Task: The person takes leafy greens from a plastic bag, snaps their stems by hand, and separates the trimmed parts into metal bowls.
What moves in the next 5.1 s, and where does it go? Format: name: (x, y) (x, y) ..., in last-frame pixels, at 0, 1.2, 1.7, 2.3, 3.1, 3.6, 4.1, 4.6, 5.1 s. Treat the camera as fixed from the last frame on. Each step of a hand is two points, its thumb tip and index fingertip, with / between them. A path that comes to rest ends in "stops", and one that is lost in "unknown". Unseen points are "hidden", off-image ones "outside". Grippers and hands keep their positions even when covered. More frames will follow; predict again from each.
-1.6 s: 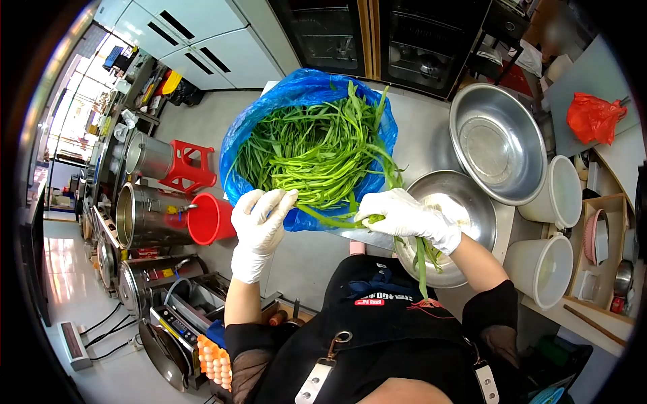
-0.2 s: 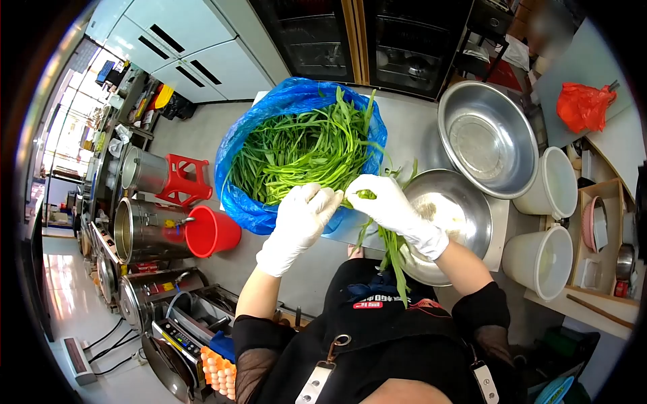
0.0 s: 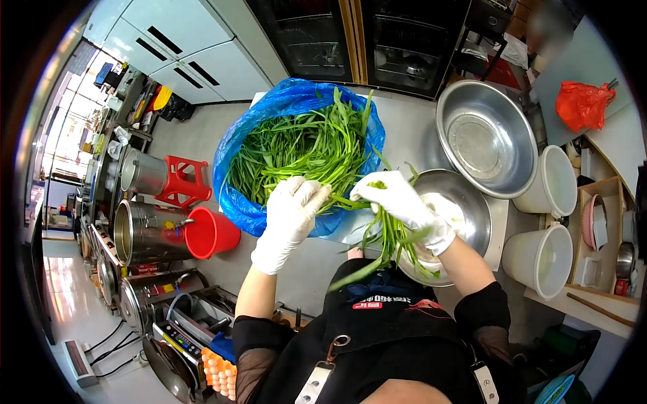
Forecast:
bunch of leafy greens: (390, 227) (507, 201) (456, 207) (389, 170) (415, 198) (432, 203) (474, 147) (463, 162) (467, 167)
long leafy green stalk: hidden hidden hidden (301, 168) (340, 130) (361, 137) (416, 143) (416, 155) (420, 156)
left hand: (317, 203)/(328, 189) (356, 205)/(356, 190) (281, 184)/(279, 176) (270, 169)/(271, 168) (309, 133)/(308, 130) (332, 144)/(331, 142) (365, 184)/(364, 173) (359, 202)/(358, 193) (348, 186)/(349, 181)
right hand: (359, 190)/(355, 195) (544, 170)/(537, 163) (484, 156)/(477, 156) (326, 176)/(326, 165) (366, 147)/(368, 141) (390, 153)/(390, 145) (424, 174)/(415, 158) (420, 188)/(409, 172) (424, 193)/(413, 174)

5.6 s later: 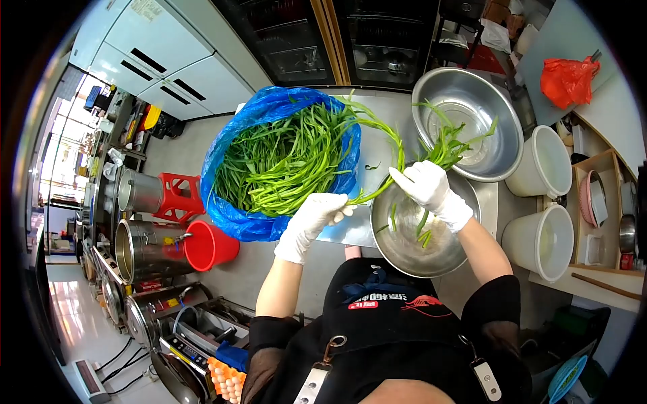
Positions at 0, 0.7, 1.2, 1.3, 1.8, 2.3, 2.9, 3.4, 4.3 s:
bunch of leafy greens: (445, 151) (443, 183) (435, 190) (434, 189) (446, 180) (442, 181) (446, 183) (442, 177) (405, 193)
long leafy green stalk: (398, 149) (382, 143) (374, 151) (373, 149) (364, 148) (396, 150) (398, 152) (403, 147) (333, 157)
left hand: (344, 194)/(351, 206) (379, 198)/(382, 203) (377, 197)/(380, 201) (377, 199)/(379, 203) (372, 205)/(370, 204) (358, 198)/(359, 198) (365, 213)/(368, 204) (364, 219)/(369, 207) (305, 235)/(304, 226)
right hand: (408, 184)/(393, 168) (392, 211)/(384, 193) (387, 210)/(386, 199) (387, 209)/(386, 200) (402, 189)/(393, 175) (400, 207)/(394, 198) (402, 198)/(399, 190) (398, 202)/(387, 188) (379, 162)/(377, 157)

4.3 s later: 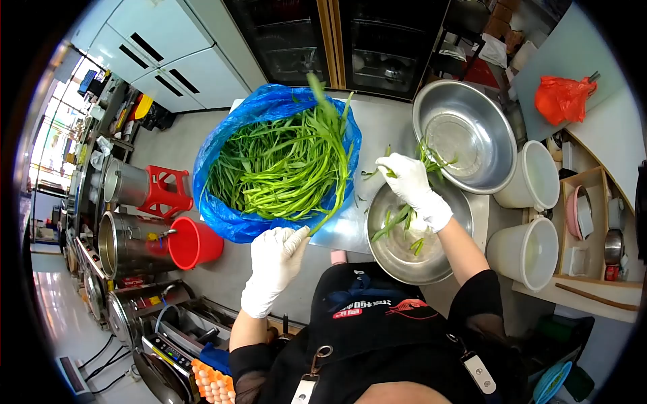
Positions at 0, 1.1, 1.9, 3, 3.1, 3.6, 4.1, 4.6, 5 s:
bunch of leafy greens: (409, 202) (407, 212) (405, 222) (472, 148) (472, 151) (466, 150) stops
long leafy green stalk: (340, 162) (357, 188) (358, 188) hidden hidden hidden hidden hidden hidden
left hand: (306, 240)/(306, 230) (307, 223)/(309, 214) (340, 199)/(341, 190) (243, 192)/(245, 190) (248, 193)/(247, 191) (265, 198)/(265, 194) (218, 171)/(217, 166) (242, 195)/(242, 194) (238, 198)/(244, 196)
right hand: (382, 170)/(380, 165) (401, 164)/(397, 164) (412, 179)/(403, 180) (437, 140)/(438, 128) (431, 148)/(430, 136) (398, 186)/(395, 180) (404, 198)/(401, 191) (340, 192)/(334, 173) (319, 168)/(316, 148)

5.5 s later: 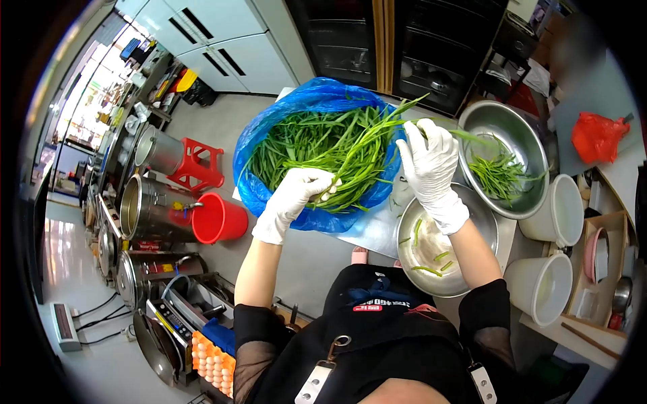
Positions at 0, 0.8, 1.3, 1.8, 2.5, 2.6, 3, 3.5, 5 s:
handful of leafy green stalks: (376, 136) (465, 164) (469, 167) (474, 166) (473, 165) (474, 165) (471, 166) (476, 172) (457, 192)
left hand: (332, 181)/(337, 185) (409, 181)/(408, 172) (399, 176)/(396, 170) (400, 187)/(398, 171) (400, 188)/(397, 181) (401, 186)/(398, 181) (413, 175)/(411, 178) (404, 196)/(405, 165) (402, 204)/(412, 200)
right hand: (404, 141)/(408, 124) (477, 177)/(478, 176) (488, 181)/(492, 184) (494, 182)/(498, 186) (493, 181)/(497, 186) (494, 183)/(498, 187) (486, 182)/(489, 188) (488, 186)/(492, 189) (465, 199)/(473, 195)

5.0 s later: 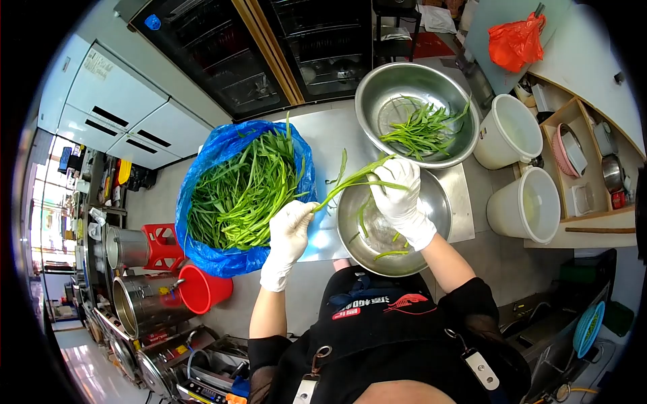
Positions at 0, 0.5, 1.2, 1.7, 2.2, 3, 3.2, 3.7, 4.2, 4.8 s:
handful of leafy green stalks: (359, 176) (352, 174) (376, 202) (408, 178) (348, 225) (305, 211) (300, 204) (321, 191) (341, 188) (361, 185)
left hand: (312, 213)/(318, 205) (310, 216)/(315, 207) (320, 218)/(328, 217) (358, 229)/(354, 210) (238, 244)/(233, 242) (251, 238)/(247, 237) (255, 237)/(251, 236) (248, 236)/(245, 220) (261, 227)/(260, 216) (217, 245)/(221, 241)
right hand: (373, 178)/(377, 171) (367, 177)/(368, 169) (334, 224)/(327, 210) (402, 149)/(396, 148) (325, 198)/(325, 204) (266, 224)/(258, 219) (264, 234)/(263, 229) (300, 155)/(296, 161) (324, 153)/(319, 160) (337, 155)/(332, 157)

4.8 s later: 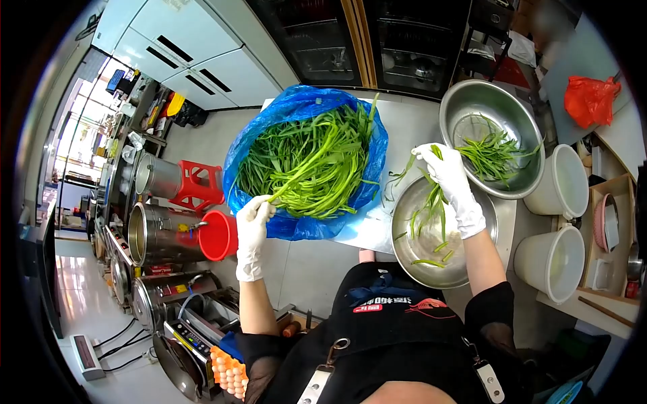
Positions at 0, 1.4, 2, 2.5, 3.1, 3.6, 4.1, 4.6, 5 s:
handful of leafy green stalks: (435, 190) (416, 184) (395, 197) (390, 178) (491, 185) (469, 196) (456, 193) (377, 205) (389, 191)
leafy green stalk: (303, 174) (314, 209) (329, 197) (349, 191) hidden hidden hidden hidden hidden
thick leafy green stalk: hidden hidden hidden hidden hidden hidden (296, 149) (328, 165) (332, 162)
left hand: (268, 203)/(273, 200) (267, 220)/(271, 208) (294, 213)/(295, 207) (324, 205)/(335, 200) (421, 240)/(426, 226) (308, 219)/(306, 213) (270, 190)/(270, 185) (302, 206)/(310, 204) (320, 207)/(329, 203)
right hand: (422, 153)/(415, 153) (401, 145)/(394, 143) (368, 188)/(365, 181) (351, 207)/(338, 192) (512, 153)/(508, 146) (480, 175)/(474, 172) (456, 170)/(452, 171) (352, 202)/(355, 189) (334, 217)/(324, 201)

